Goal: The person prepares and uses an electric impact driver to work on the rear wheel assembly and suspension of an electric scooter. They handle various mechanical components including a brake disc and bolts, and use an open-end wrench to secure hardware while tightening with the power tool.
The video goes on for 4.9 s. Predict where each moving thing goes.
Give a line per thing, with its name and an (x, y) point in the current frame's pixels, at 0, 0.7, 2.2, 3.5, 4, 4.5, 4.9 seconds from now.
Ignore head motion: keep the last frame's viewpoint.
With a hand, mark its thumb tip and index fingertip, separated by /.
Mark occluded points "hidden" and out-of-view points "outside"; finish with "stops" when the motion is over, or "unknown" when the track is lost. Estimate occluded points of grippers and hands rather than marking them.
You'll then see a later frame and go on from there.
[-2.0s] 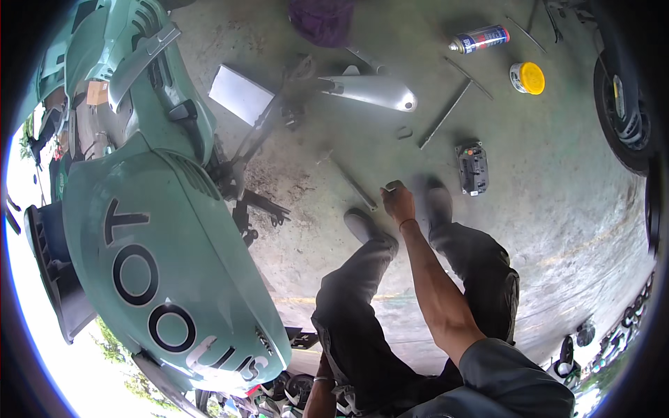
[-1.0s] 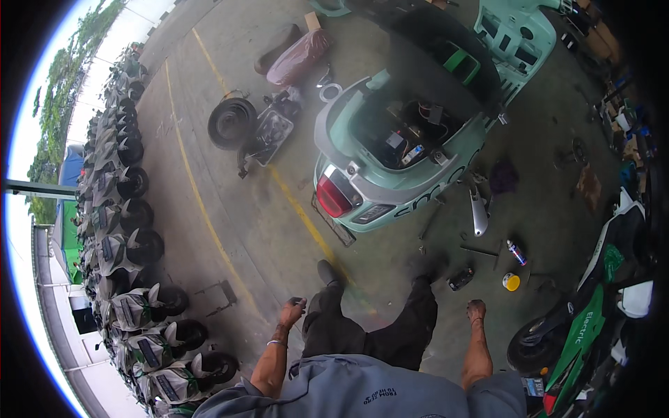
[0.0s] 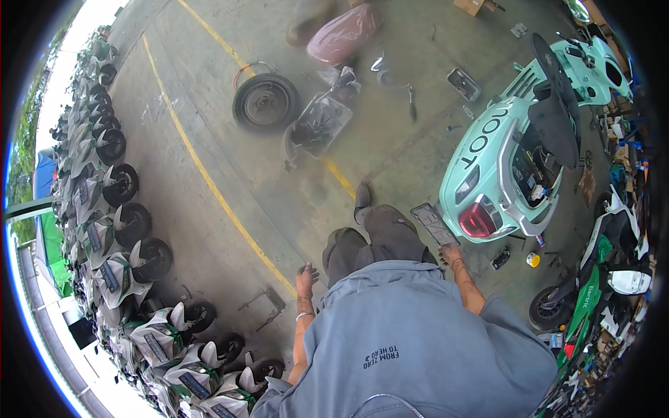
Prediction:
ratchet wrench with black and green handle: (412, 103) (412, 103) (415, 104) (339, 124) stops
left hand: (308, 263)/(309, 266) (310, 132)/(307, 139) (336, 106)/(334, 98) (328, 135)/(323, 136) (331, 137)/(326, 138) (322, 126)/(323, 131) (319, 107)/(322, 110)
right hand: (439, 244)/(439, 247) (435, 139)/(437, 143) (410, 108)/(416, 110) (340, 127)/(336, 124) (337, 129)/(335, 125) (329, 96)/(324, 97) (339, 92)/(334, 97)

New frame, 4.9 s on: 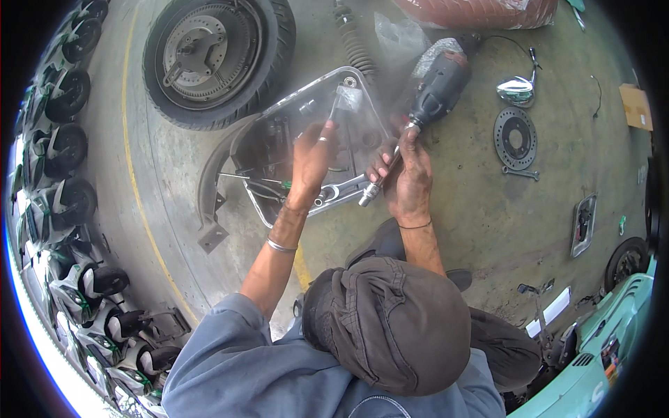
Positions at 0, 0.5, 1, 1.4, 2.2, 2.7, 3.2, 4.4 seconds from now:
cordless impact driver with extension bar: (439, 89) (436, 81) (415, 89) (422, 95) (420, 97) (408, 100) (392, 94) (416, 95)
left hand: (333, 124)/(339, 130) (460, 104)/(420, 56) (451, 164)/(461, 146) (450, 154)/(462, 142) (459, 161)/(468, 149) (378, 70)/(375, 53) (264, 138)/(259, 120) (399, 129)/(383, 98)
right hand: (418, 129)/(393, 126) (417, 168)/(390, 168) (491, 190)/(476, 194) (477, 182)/(472, 186) (465, 207)/(466, 210) (442, 161)/(439, 157) (480, 164)/(472, 167) (524, 195)/(506, 189)

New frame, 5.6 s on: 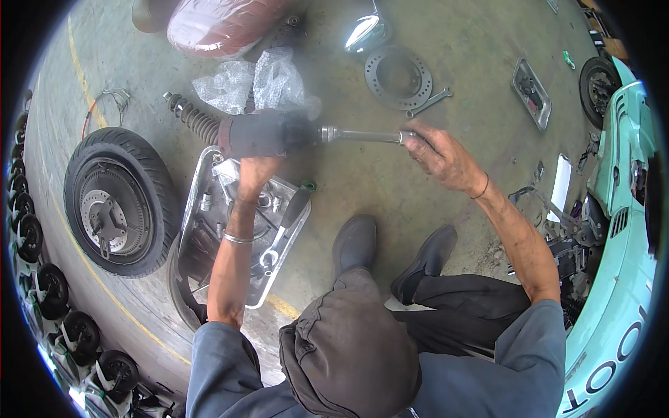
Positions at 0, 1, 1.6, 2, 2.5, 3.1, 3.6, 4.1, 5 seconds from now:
cordless impact driver with extension bar: (270, 135) (273, 134) (258, 136) (264, 140) (237, 131) (342, 76) (327, 132) (330, 132) (322, 154)
silver combination wrench: (430, 102) (430, 102) (430, 102) (430, 102) (430, 102) (423, 121) (451, 184) (452, 191) (452, 191)
chrome socket: (409, 138) (409, 132) (381, 124) (367, 121) (355, 118) (446, 121) (434, 149) (437, 142) (414, 163)
left hand: (286, 143)/(281, 123) (277, 157)/(269, 141) (281, 144)/(264, 125) (288, 146)/(271, 128) (262, 136)/(255, 129) (365, 107)/(345, 102) (348, 148)/(342, 139) (340, 144)/(338, 139) (348, 157)/(340, 150)
right hand: (407, 140)/(401, 134) (405, 103)/(410, 138) (399, 105)/(405, 137) (399, 111)/(402, 138) (429, 120)/(432, 99) (424, 123)/(423, 111) (456, 188)/(458, 182) (506, 159)/(510, 156) (578, 241)/(585, 244)

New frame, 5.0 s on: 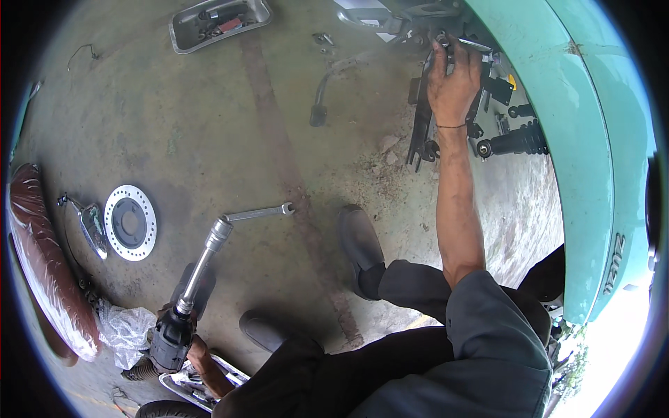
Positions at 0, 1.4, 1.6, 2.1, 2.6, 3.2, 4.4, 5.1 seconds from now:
cordless impact driver with extension bar: (175, 334) (175, 337) (176, 338) (175, 338) (175, 339) (175, 339) (177, 311) (183, 154)
silver combination wrench: (258, 213) (258, 213) (258, 213) (258, 213) (258, 213) (258, 213) (267, 222) (385, 156)
chrome socket: (222, 229) (223, 233) (224, 234) (224, 234) (223, 234) (224, 231) (236, 194) (378, 127)
left hand: (184, 312)/(179, 311) (188, 312)/(177, 310) (188, 313)/(177, 310) (187, 314)/(178, 310) (186, 314)/(181, 311) (188, 310)/(179, 309) (192, 294)/(174, 290) (233, 187)/(220, 179)
right hand: (437, 46)/(449, 37) (432, 34)/(446, 31) (430, 38)/(438, 28) (429, 37)/(448, 33) (432, 39)/(443, 31) (428, 41)/(441, 33) (299, 218)/(290, 198) (404, 169)/(404, 167)

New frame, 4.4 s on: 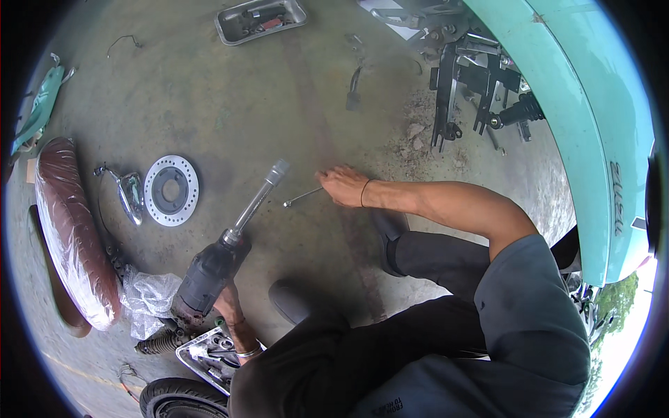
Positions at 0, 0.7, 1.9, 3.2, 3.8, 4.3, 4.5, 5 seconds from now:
cordless impact driver with extension bar: (209, 277) (251, 110) (336, 69) (348, 70) (345, 75) (371, 55) stops
silver combination wrench: (307, 194) (410, 134) (472, 170) (478, 175) (470, 175) (463, 167) stops
chrome socket: (279, 170) (408, 103) (446, 40) (446, 31) stops
left hand: (226, 261)/(209, 257) (291, 140)/(278, 135) (372, 82)/(357, 79) (382, 77)/(360, 71) (361, 91)/(358, 75) (391, 75)/(379, 59) (391, 76)/(373, 61) (398, 78)/(385, 66)
right hand: (337, 194)/(328, 176) (431, 147)/(431, 148) (486, 177)/(489, 186) (486, 182)/(485, 187) (480, 182)/(480, 188) (474, 174)/(473, 180) stops

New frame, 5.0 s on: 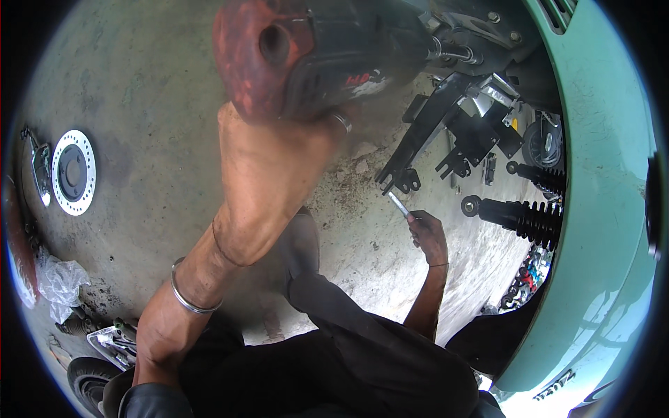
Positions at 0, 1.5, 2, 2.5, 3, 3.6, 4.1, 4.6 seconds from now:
cordless impact driver with extension bar: (319, 61) (352, 37) (357, 39) (351, 47) (311, 77) outside outside (278, 11)
silver combination wrench: (399, 206) (431, 188) (411, 193) (458, 178) (441, 176) (437, 182) (432, 173) (427, 178)
left hand: (352, 107)/(337, 78) (373, 102)/(357, 78) (382, 81)/(361, 54) (387, 99)/(361, 80) (370, 117)/(345, 122) (342, 18)/(303, 24) (329, 31)/(308, 30) (329, 41)/(304, 35)
right hand: (408, 216)/(404, 220) (438, 204)/(435, 206) (418, 199)/(411, 200) (458, 197)/(452, 196) (440, 195)/(438, 197) (438, 200)/(433, 200) (434, 191)/(427, 193) (431, 193)/(423, 196)

